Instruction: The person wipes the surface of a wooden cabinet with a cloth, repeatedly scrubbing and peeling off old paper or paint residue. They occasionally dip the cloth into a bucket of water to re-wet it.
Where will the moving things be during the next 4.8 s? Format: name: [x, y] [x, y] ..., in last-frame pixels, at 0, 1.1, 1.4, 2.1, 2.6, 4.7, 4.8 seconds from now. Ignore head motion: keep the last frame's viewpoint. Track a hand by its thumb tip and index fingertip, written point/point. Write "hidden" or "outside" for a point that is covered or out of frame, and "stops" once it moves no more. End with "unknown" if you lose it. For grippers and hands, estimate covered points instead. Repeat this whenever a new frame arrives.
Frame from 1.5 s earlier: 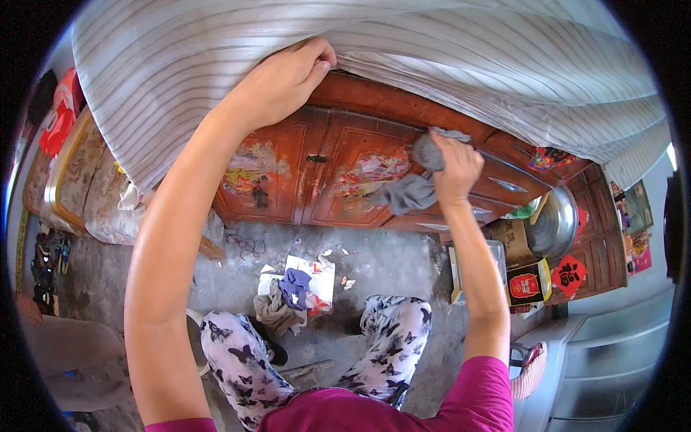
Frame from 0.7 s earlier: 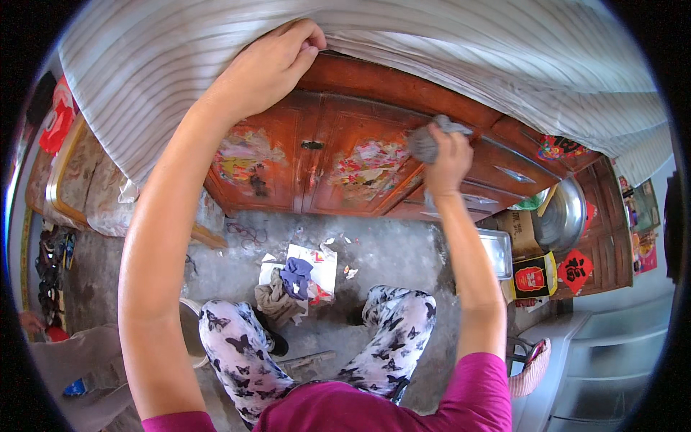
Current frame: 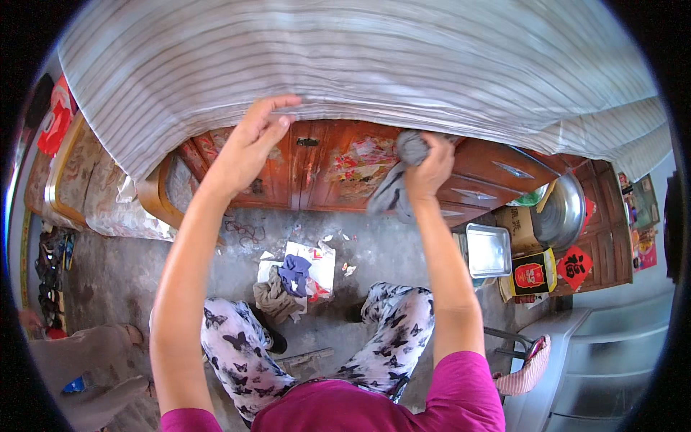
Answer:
gray cleaning cloth: [402, 173] [301, 219] [308, 218] [302, 215] [298, 214] [359, 144] [359, 144]
left hand: [287, 121]/[297, 104] [283, 204]/[298, 201] [293, 202]/[305, 201] [294, 201]/[301, 201] [289, 198]/[296, 198] [277, 202]/[288, 202] [277, 202]/[289, 201]
right hand: [413, 153]/[422, 136] [404, 151]/[412, 148] [406, 144]/[414, 145] [404, 146]/[411, 145] [408, 143]/[416, 146] [353, 146]/[359, 130] [351, 149]/[356, 135]

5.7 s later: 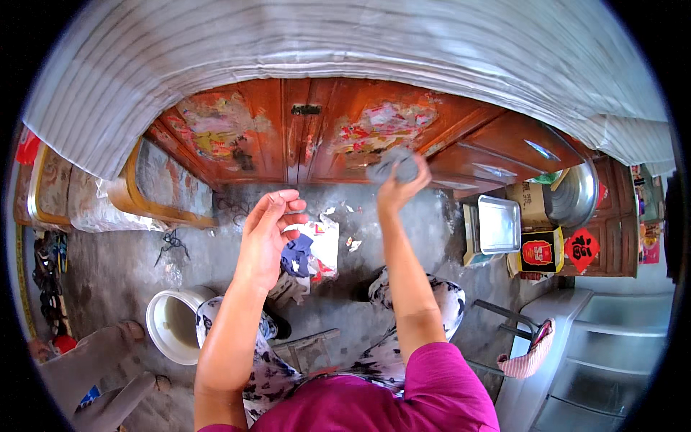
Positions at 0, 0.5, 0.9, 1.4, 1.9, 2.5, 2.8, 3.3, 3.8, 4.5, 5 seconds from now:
gray cleaning cloth: [395, 165] [381, 178] [287, 177] [290, 201] [300, 207] [294, 208] [292, 207] [292, 207] [293, 204] [290, 205] [297, 206]
left hand: [281, 196]/[296, 194] [291, 191]/[305, 189] [283, 192]/[286, 189] [287, 203]/[290, 200] [304, 213]/[302, 205] [296, 210]/[295, 203] stops
right hand: [399, 165]/[420, 158] [366, 174]/[383, 177] [345, 188]/[323, 176] [366, 164]/[379, 169] [372, 168]/[374, 174] [370, 168]/[374, 174] [371, 187]/[382, 191] [384, 163]/[399, 167] [378, 165]/[396, 167] [376, 186]/[378, 191] [384, 165]/[387, 173]

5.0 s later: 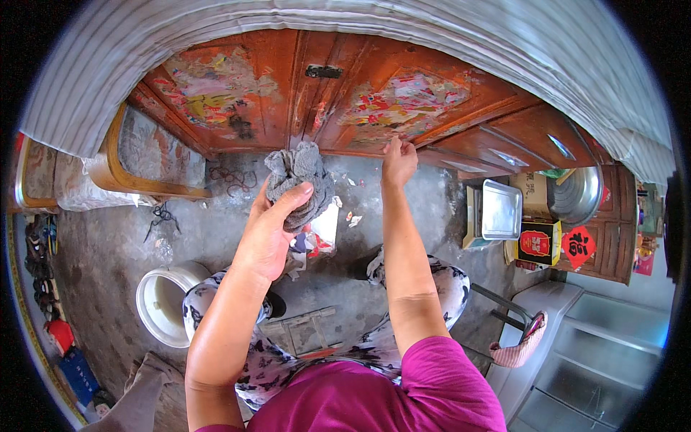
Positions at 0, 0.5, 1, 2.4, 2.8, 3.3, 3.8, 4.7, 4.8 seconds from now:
gray cleaning cloth: [299, 180] [293, 183] [297, 180] [273, 73] [272, 120] [255, 127] [249, 134] [337, 188] [337, 188]
left hand: [301, 186]/[299, 177] [300, 186]/[296, 178] [303, 185]/[299, 176] [242, 172]/[232, 154] [232, 183]/[231, 171] [232, 184]/[234, 174] [239, 185]/[239, 176] [246, 140]/[237, 129] [255, 143]/[244, 131]
right hand: [390, 138]/[392, 146] [380, 141]/[383, 144] [372, 142]/[369, 148] [255, 116]/[269, 68] [279, 142]/[259, 129] [247, 157]/[239, 150] [257, 154]/[243, 148] [358, 169]/[337, 166] [357, 169]/[336, 165]

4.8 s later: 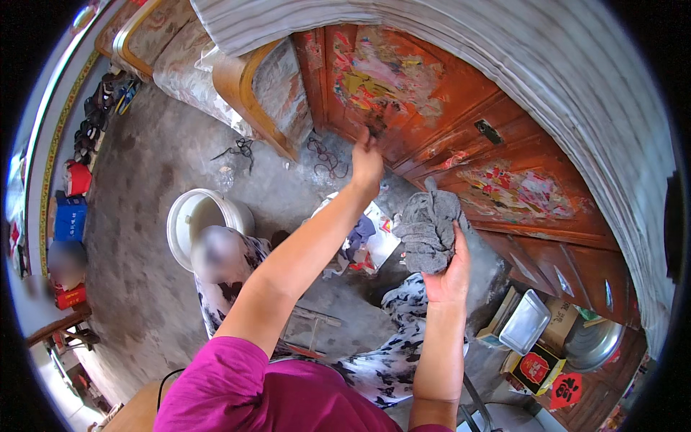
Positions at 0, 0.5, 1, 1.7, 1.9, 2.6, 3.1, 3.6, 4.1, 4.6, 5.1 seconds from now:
gray cleaning cloth: [430, 229] [383, 167] [374, 133] [378, 139] [359, 152] [402, 147] [439, 123] [394, 153] [385, 137] [422, 115] [395, 64]
left hand: [377, 144]/[373, 127] [399, 165]/[387, 145] [387, 145]/[375, 124] [381, 147]/[370, 130] [365, 145]/[354, 137] [395, 158]/[399, 140] [441, 132]/[446, 104] [389, 154]/[391, 131] [376, 151]/[399, 136] [414, 126]/[426, 104] [421, 79]/[417, 48]
right hand: [456, 224]/[441, 209] [451, 216]/[443, 203] [457, 221]/[449, 209] [468, 223]/[459, 212] [465, 218]/[455, 207] [469, 226]/[459, 215] [474, 220]/[465, 211] stops

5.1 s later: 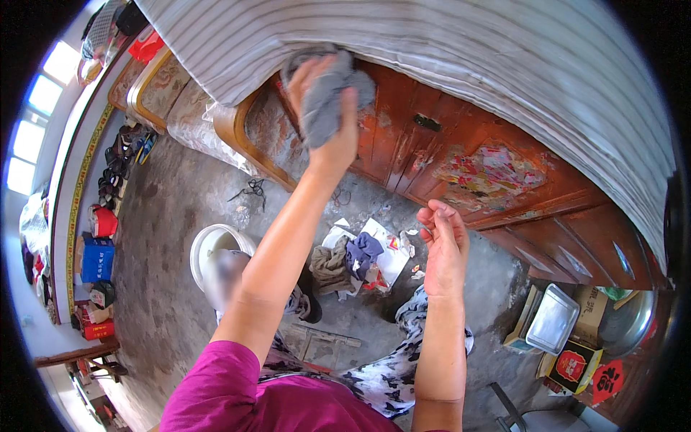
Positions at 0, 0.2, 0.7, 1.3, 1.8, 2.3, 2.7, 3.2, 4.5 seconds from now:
gray cleaning cloth: [327, 93] [344, 119] [283, 89] [284, 83] [320, 95] [339, 145] [354, 111] [283, 89] [368, 137]
left hand: [354, 98]/[339, 75] [353, 126]/[331, 104] [290, 95]/[264, 80] [299, 80]/[267, 64] [326, 90]/[304, 66] [339, 150]/[318, 129] [360, 119]/[340, 96] [289, 97]/[260, 85] [364, 150]/[366, 126]

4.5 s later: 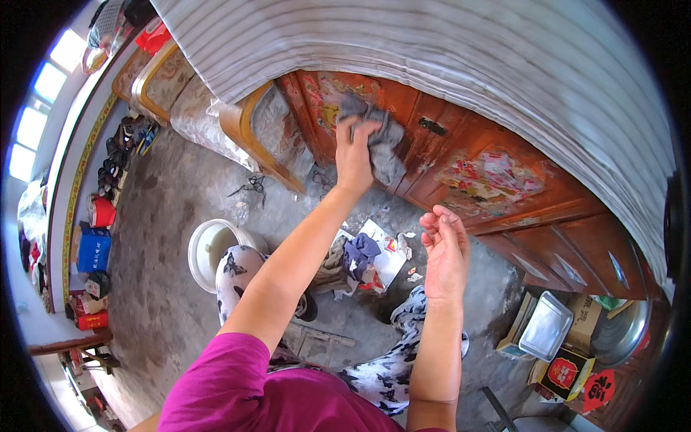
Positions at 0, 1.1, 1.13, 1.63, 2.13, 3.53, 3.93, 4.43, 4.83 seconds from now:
gray cleaning cloth: [378, 138] [386, 146] [388, 155] [422, 183] [416, 198] [424, 194] [425, 192] [420, 192] [419, 194]
left hand: [372, 151]/[376, 127] [395, 160]/[390, 126] [394, 169]/[388, 129] [396, 189]/[400, 167] [404, 188]/[404, 176] [428, 181]/[423, 157] [432, 174]/[423, 158] [418, 165]/[422, 150] [417, 163]/[419, 156]
right hand: [446, 217]/[438, 209] [427, 190]/[421, 183] [423, 188]/[416, 179] [456, 179]/[462, 179] [435, 188]/[437, 187] [441, 186]/[425, 174] [444, 183]/[428, 173] [431, 184]/[419, 172] [427, 187]/[416, 177]

